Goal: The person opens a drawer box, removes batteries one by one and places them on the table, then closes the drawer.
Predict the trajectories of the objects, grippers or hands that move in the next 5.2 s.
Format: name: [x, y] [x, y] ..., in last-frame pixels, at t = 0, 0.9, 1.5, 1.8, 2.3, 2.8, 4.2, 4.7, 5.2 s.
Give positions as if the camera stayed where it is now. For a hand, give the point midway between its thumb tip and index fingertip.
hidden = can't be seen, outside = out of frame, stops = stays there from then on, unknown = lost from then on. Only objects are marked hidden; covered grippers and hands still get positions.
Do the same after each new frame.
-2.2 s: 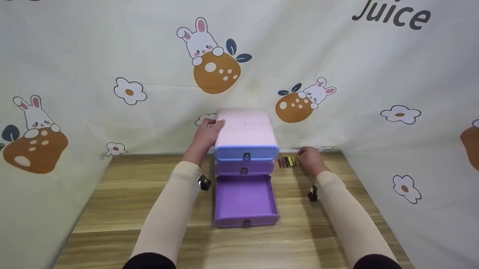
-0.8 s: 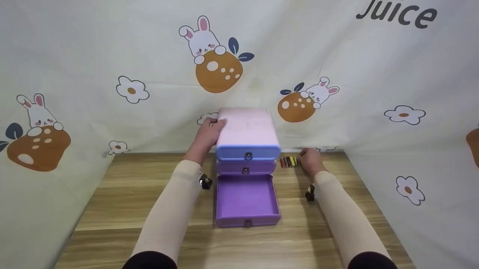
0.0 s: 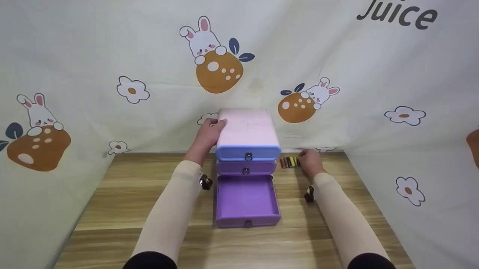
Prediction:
right hand: [296, 160] [299, 160] [286, 171] [279, 180] [257, 218] [247, 243] [249, 232] [250, 230] [249, 234]

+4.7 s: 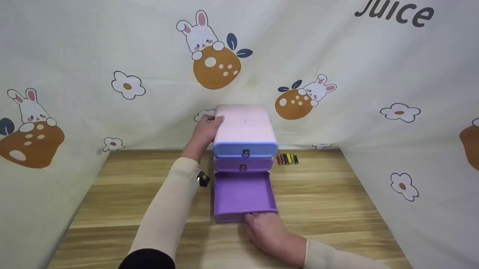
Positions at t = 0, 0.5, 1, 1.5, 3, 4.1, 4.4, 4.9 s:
right hand: [247, 226] [246, 231] [246, 229] [244, 226] [243, 221] [242, 216] stops

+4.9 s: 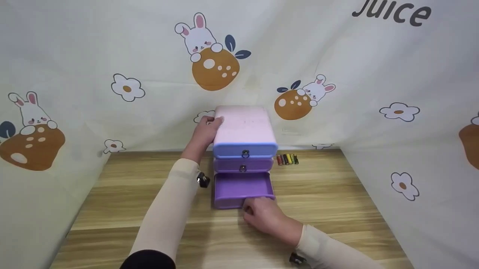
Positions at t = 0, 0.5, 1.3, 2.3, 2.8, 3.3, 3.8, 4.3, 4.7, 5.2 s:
right hand: [244, 215] [243, 214] [243, 211] [242, 207] [241, 206] [242, 204] [240, 202] stops

